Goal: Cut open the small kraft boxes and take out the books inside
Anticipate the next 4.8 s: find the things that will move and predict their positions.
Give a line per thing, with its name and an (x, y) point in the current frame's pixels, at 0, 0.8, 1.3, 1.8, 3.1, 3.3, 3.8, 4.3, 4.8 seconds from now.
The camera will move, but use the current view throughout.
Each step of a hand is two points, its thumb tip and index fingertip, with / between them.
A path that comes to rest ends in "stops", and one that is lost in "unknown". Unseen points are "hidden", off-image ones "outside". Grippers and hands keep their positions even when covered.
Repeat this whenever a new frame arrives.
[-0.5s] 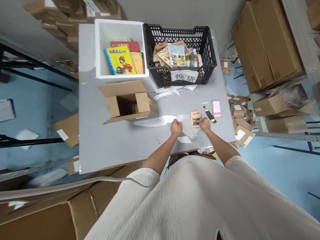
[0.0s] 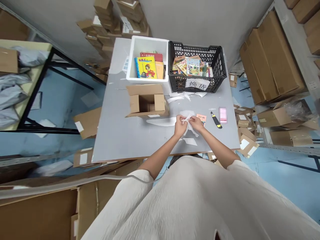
small pink book: (202, 119) (202, 119) (202, 119) (202, 119) (199, 121) (199, 121) (198, 124) (195, 118) (185, 117)
translucent plastic wrap: (188, 121) (149, 95) (145, 102) (150, 103) (147, 102) stops
left hand: (184, 122)/(185, 117) (150, 107)/(152, 102) (141, 107)/(144, 103) (149, 108)/(151, 106) (194, 129)/(196, 125) (194, 130)/(195, 127) (194, 129)/(194, 128) (189, 125)/(190, 123) (187, 119)/(187, 121)
right hand: (188, 120)/(187, 120) (157, 103)/(151, 104) (154, 105)/(152, 104) (157, 106)/(154, 103) (203, 128)/(201, 126) (201, 130)/(199, 126) (201, 131)/(199, 128) (198, 122)/(199, 123) (187, 125)/(186, 123)

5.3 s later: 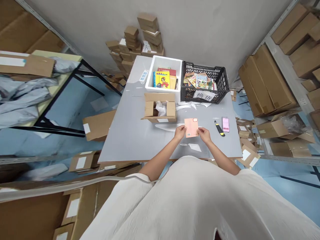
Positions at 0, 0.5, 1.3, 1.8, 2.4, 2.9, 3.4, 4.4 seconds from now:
small pink book: (191, 127) (192, 122) (188, 116) (193, 96) (193, 77) stops
left hand: (188, 126)/(188, 128) (193, 123)/(193, 125) (185, 117)/(186, 119) (189, 104)/(189, 104) (189, 97)/(186, 92) (182, 103)/(182, 100) (151, 121)/(156, 112) (149, 119)/(151, 115)
right hand: (196, 129)/(196, 129) (193, 126)/(193, 126) (192, 122)/(196, 123) (197, 103)/(199, 104) (196, 95)/(198, 93) (188, 103)/(190, 103) (177, 120)/(176, 115) (172, 121)/(175, 115)

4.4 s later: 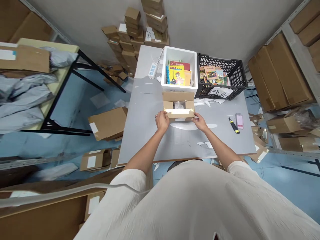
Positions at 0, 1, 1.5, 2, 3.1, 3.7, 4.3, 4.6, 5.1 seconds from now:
translucent plastic wrap: (179, 105) (144, 122) (105, 139) hidden hidden hidden hidden hidden hidden
open small kraft box: (178, 109) (147, 122) (113, 137) (78, 161) hidden hidden hidden hidden hidden
left hand: (166, 117)/(167, 113) (141, 145)/(141, 140) (110, 163)/(109, 158) (88, 180)/(79, 172) outside/(82, 238) outside/(96, 237) (121, 218)/(117, 213) (128, 211)/(124, 206) (130, 207)/(127, 201)
right hand: (190, 119)/(192, 113) (169, 128)/(165, 120) (137, 139)/(135, 130) (99, 155)/(98, 145) (87, 206)/(84, 208) (100, 216)/(96, 219) (127, 191)/(124, 193) (130, 189)/(127, 191) (133, 189)/(126, 193)

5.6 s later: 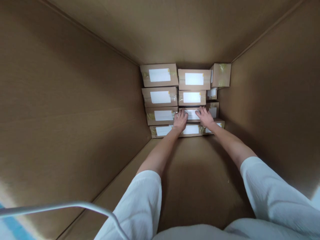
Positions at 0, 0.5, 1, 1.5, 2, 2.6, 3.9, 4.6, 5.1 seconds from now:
sealed kraft box with white label: (192, 114) (195, 115) (211, 125) outside outside (303, 204) (314, 211) stops
left hand: (184, 122)/(187, 114) (187, 126)/(189, 113) (192, 134)/(204, 116) outside (312, 201)/outside (282, 199)/(293, 195) (192, 147)/(198, 127) (187, 120)/(189, 110) (186, 115)/(186, 106)
right hand: (201, 123)/(196, 112) (205, 125)/(200, 113) (220, 139)/(225, 122) (298, 178)/outside (295, 200)/(319, 198) (285, 202)/(290, 201) (235, 155)/(235, 139) (208, 113)/(205, 106) (195, 105)/(196, 95)

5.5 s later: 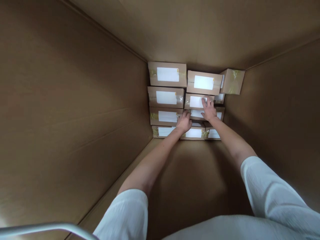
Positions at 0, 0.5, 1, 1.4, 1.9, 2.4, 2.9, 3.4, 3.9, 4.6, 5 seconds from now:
sealed kraft box with white label: (198, 102) (198, 103) (199, 107) (204, 111) (201, 132) (250, 194) outside outside outside outside outside
left hand: (190, 121)/(191, 114) (189, 122)/(191, 116) (189, 123)/(190, 117) (189, 124)/(192, 113) (182, 143)/(191, 127) (198, 196)/(234, 175) unknown
right hand: (196, 115)/(202, 98) (198, 116)/(202, 101) (202, 117)/(204, 107) (209, 123)/(211, 112) (210, 145)/(211, 132) (240, 204)/(267, 186) outside outside outside outside outside/(293, 212)

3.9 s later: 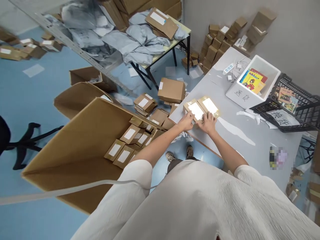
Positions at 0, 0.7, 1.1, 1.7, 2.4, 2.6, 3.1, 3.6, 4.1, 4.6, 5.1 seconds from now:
sealed kraft box with white label: (195, 111) (203, 107) stops
sealed kraft box with white label: (163, 136) (163, 136) (163, 136) (163, 136) (163, 136) (165, 136) (165, 136) (163, 136) (158, 135) (152, 136) (136, 144)
left hand: (191, 124)/(194, 115) (173, 120)/(177, 113) (132, 143)/(131, 134) (137, 151)/(139, 145) (154, 146)/(156, 143) (156, 146)/(158, 143) (156, 146)/(158, 143) (154, 147)/(156, 144) (147, 152)/(149, 148) (144, 155)/(147, 151) (135, 153)/(128, 145)
right hand: (197, 122)/(202, 116) (179, 118)/(180, 112) (144, 134)/(142, 130) (153, 136)/(152, 135) (165, 138)/(162, 137) (166, 138)/(163, 138) (168, 137)/(164, 137) (167, 137)/(161, 137) (163, 137)/(155, 137) (157, 139)/(148, 138) (144, 144)/(133, 142)

